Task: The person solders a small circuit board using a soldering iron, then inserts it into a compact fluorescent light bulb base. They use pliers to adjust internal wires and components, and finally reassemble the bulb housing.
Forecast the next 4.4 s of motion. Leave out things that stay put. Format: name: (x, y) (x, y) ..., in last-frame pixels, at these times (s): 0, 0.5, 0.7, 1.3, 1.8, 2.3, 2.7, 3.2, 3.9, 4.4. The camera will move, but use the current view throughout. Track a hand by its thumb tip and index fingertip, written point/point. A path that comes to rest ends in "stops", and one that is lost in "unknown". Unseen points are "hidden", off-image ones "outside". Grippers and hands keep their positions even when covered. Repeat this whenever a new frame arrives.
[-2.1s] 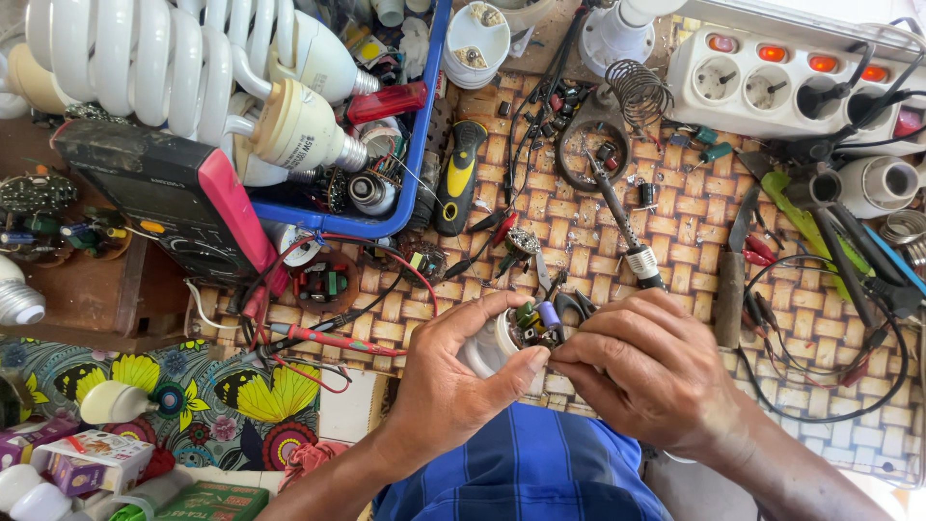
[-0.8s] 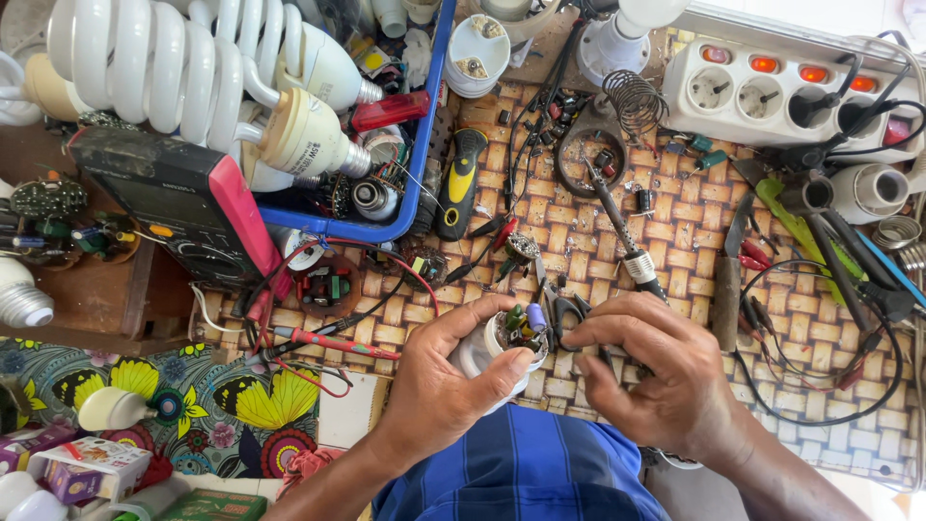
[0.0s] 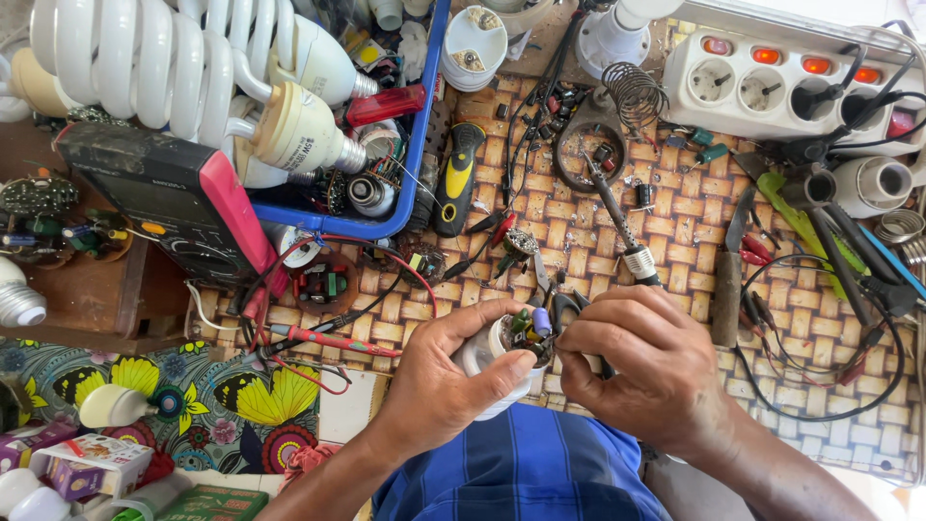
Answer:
white spiral bulb with exposed circuit board: (509, 349) (497, 358) (496, 352) (494, 334) (493, 368) (499, 381) (505, 389) (505, 401) (499, 387) (496, 399)
left hand: (528, 357)/(531, 312) (526, 349)/(532, 315) (527, 352)/(523, 312) (525, 342)/(518, 307) (496, 346)/(522, 315) (497, 365)/(519, 326) (500, 378)/(527, 341) (506, 378)/(544, 365) (505, 366)/(521, 327) (521, 370)/(540, 363)
right hand: (569, 332)/(565, 344) (552, 366)/(550, 350) (552, 362)/(552, 345) (540, 349)/(541, 333) (569, 344)/(567, 315) (561, 364)/(554, 356) (560, 360)/(569, 371) (558, 364)/(560, 358) (568, 364)/(564, 366) (555, 377)/(557, 371)

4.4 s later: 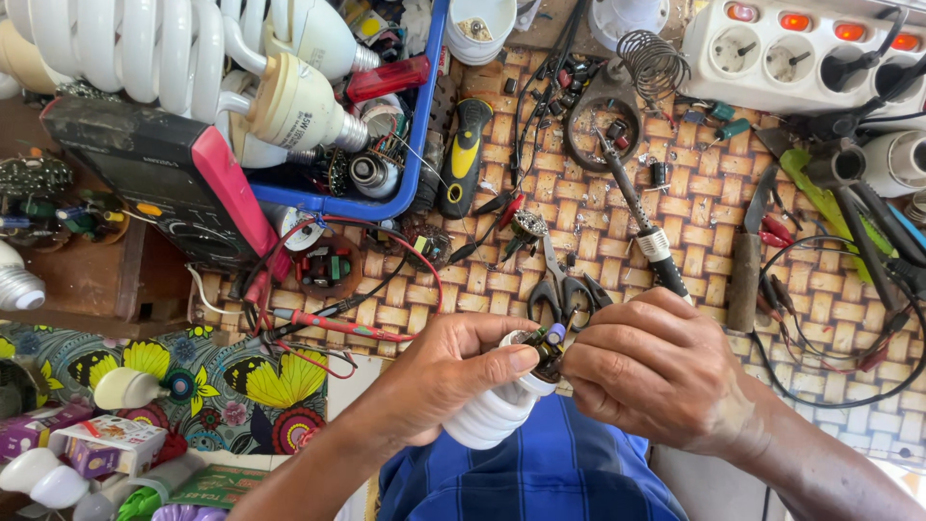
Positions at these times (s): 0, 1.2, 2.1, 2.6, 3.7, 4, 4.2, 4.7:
white spiral bulb with exposed circuit board: (506, 386) (514, 381) (519, 372) (522, 378) (517, 371) (514, 363) (518, 355) (538, 331)
left hand: (532, 357)/(551, 349) (525, 361)/(545, 331) (517, 368)/(535, 318) (522, 368)/(548, 327) (532, 382)/(543, 332) (537, 379)/(544, 322) (563, 376)/(542, 308) (582, 343)/(536, 295)
right hand: (568, 365)/(571, 359) (570, 348)/(575, 349) (581, 354)/(570, 340) (579, 354)/(580, 350) (572, 361)/(576, 370) (583, 346)/(574, 346) (628, 338)/(622, 328) (569, 363)/(581, 338)

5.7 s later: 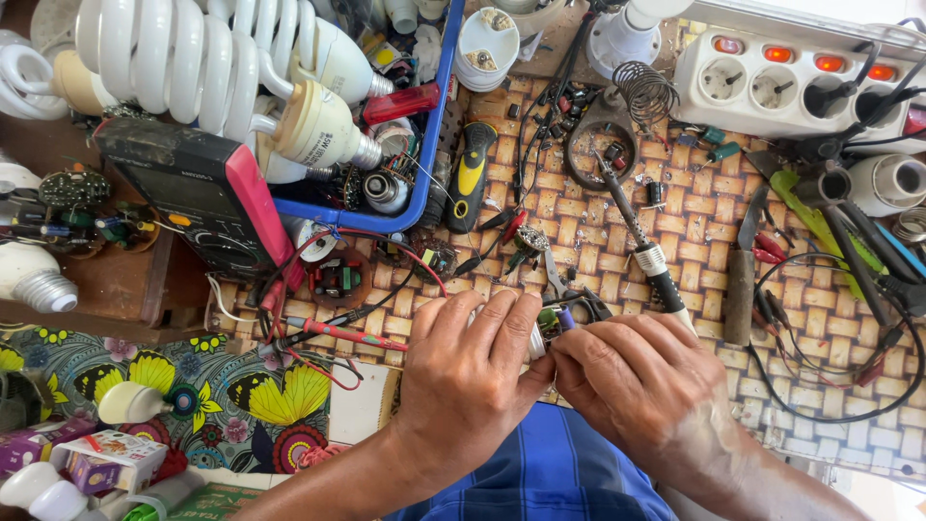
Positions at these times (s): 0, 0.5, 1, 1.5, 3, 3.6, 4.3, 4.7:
white spiral bulb with exposed circuit board: (540, 333) (541, 331) (536, 326) (531, 323) (522, 318) (536, 321) (537, 284) (529, 282)
black-handled needle-nose pliers: (598, 305) (598, 305) (598, 305) (598, 305) (618, 332) (657, 349) (610, 342) (596, 336)
left hand: (563, 342)/(532, 293) (565, 347)/(538, 294) (562, 336)/(533, 289) (557, 325)/(525, 279) (553, 328)/(530, 284) (574, 326)/(540, 283) (565, 289)/(531, 245) (552, 290)/(518, 247)
right hand: (552, 352)/(565, 349) (556, 348)/(561, 345) (550, 327)/(558, 329) (554, 343)/(557, 326) (629, 343)/(633, 326) (672, 367)/(634, 328) (598, 350)/(623, 374) (583, 342)/(580, 361)

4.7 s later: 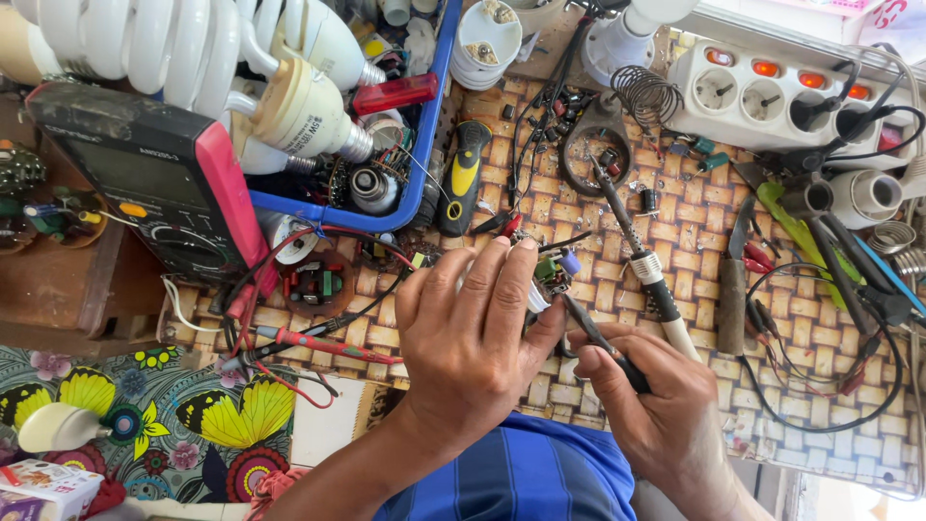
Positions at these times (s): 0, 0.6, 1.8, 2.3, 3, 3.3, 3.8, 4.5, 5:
white spiral bulb with exposed circuit board: (540, 285) (541, 296) (528, 316) (527, 326) (530, 346) (532, 341) (537, 339) (540, 353) (541, 364)
black-handled needle-nose pliers: (602, 344) (599, 346) (605, 354) (595, 356) (609, 372) (609, 369) (615, 368) (623, 375) (616, 381)
left hand: (566, 294)/(529, 247) (569, 307)/(531, 259) (548, 326)/(523, 282) (544, 334)/(524, 283) (551, 359)/(537, 306) (555, 361)/(542, 304) (558, 356)/(548, 306) (565, 372)/(549, 321) (567, 387)/(556, 334)
right hand: (590, 351)/(584, 372) (588, 355)/(590, 358) (611, 373)/(659, 389) (595, 375)/(616, 366) (606, 380)/(624, 346) (607, 379)/(625, 342) (610, 379)/(648, 377) (628, 385)/(663, 372) (636, 397)/(646, 355)

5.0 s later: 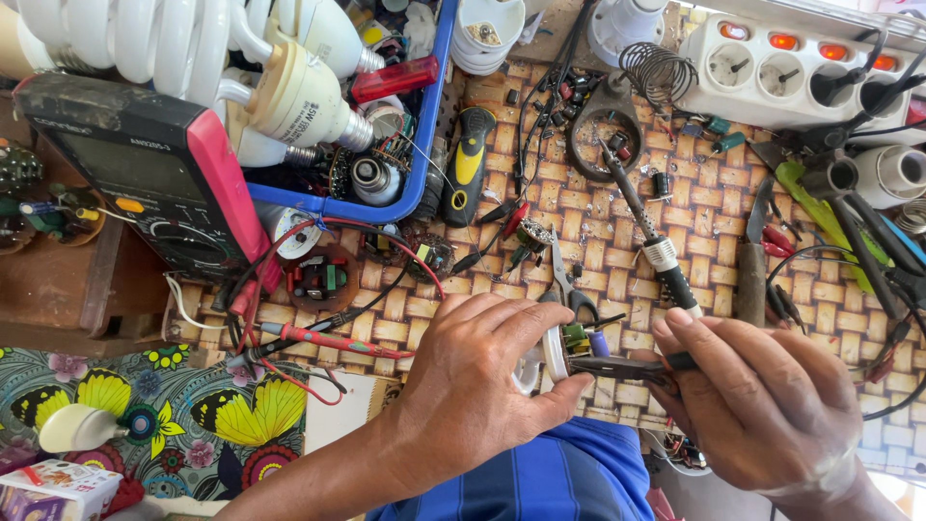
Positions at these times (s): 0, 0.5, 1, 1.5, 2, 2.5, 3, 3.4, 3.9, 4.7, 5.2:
white spiral bulb with exposed circuit board: (553, 353) (554, 353) (558, 349) (561, 356) (535, 348) (574, 364) (569, 353) (564, 350) (562, 339) (556, 338) (549, 336)
black-handled needle-nose pliers: (631, 369) (628, 374) (624, 374) (625, 387) (649, 335) (626, 311) stops
left hand: (580, 376)/(568, 322) (577, 377)/(563, 324) (579, 366)/(572, 320) (583, 377)/(576, 326) (570, 368)/(553, 311) (600, 373)/(578, 328) (600, 378)/(584, 325) (595, 375)/(580, 323) (583, 356)/(574, 313) (571, 349)/(569, 314) (563, 346)/(563, 316)
right hand: (653, 385)/(663, 342) (639, 377)/(676, 379) (636, 400)/(673, 408) (632, 406)/(635, 450) (643, 348)/(665, 354) (617, 373)/(605, 354) (604, 345)/(614, 358) (589, 349)/(604, 364) (585, 346)/(590, 358) (586, 339)/(592, 347) (575, 336)/(588, 343)

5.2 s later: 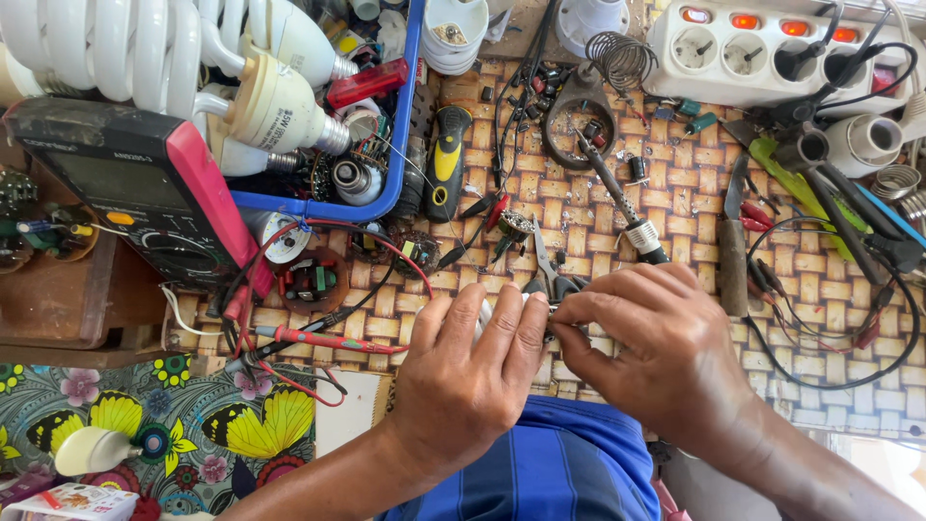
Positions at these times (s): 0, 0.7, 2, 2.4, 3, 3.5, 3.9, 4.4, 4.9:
white spiral bulb with exposed circuit board: (527, 318) (523, 312) (523, 322) (514, 320) (532, 325) (537, 333) (541, 335) (538, 332) (528, 331)
black-handled needle-nose pliers: (580, 284) (580, 284) (617, 313) (621, 316) (649, 347) (600, 347) stops
left hand: (540, 326)/(538, 297) (554, 338)/(534, 284) (560, 337)/(541, 281) (554, 343)/(539, 280) (565, 333)/(530, 283) (568, 343)/(539, 290) (571, 343)/(543, 291) (568, 342)/(539, 294) (556, 342)/(530, 296)
right hand: (552, 316)/(564, 322) (547, 323)/(551, 324) (611, 337)/(628, 326) (627, 342)/(643, 329) (650, 347)/(676, 347) (606, 361)/(631, 341) (616, 363)/(645, 360) (618, 368)/(648, 371) (621, 370)/(653, 365)

